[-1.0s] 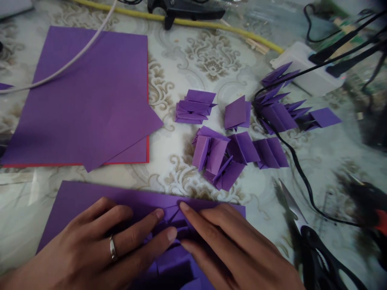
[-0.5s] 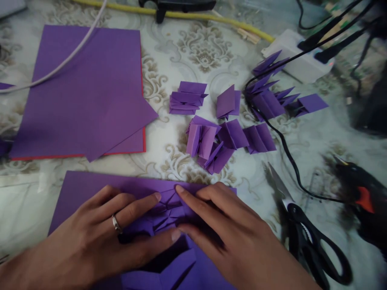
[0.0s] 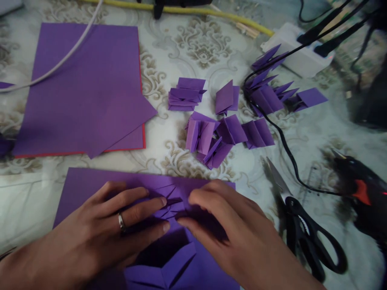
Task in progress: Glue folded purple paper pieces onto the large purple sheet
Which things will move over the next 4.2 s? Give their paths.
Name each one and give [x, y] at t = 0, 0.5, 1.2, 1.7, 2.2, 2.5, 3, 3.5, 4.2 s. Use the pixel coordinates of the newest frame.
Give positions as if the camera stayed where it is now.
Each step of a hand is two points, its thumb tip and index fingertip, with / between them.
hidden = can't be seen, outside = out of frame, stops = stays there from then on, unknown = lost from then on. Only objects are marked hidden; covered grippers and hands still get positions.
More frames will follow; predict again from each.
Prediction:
folded purple paper pop-up assembly: [168, 234] [163, 243] [167, 242] [147, 248] [142, 264] [139, 261] [150, 228] [150, 231] [146, 239]
left hand: [136, 226]/[169, 225] [162, 208]/[166, 210] [161, 238]/[173, 215] [138, 207]/[145, 203] [112, 175]/[123, 177] [135, 208]/[148, 179] [147, 195]/[157, 191] [145, 186]/[150, 192] [138, 182]/[145, 184]
right hand: [186, 211]/[181, 200] [177, 231]/[170, 229] [187, 217]/[174, 222] [159, 285]/[148, 263] outside outside [169, 223]/[158, 210] [171, 219]/[159, 214] [170, 252]/[162, 239]

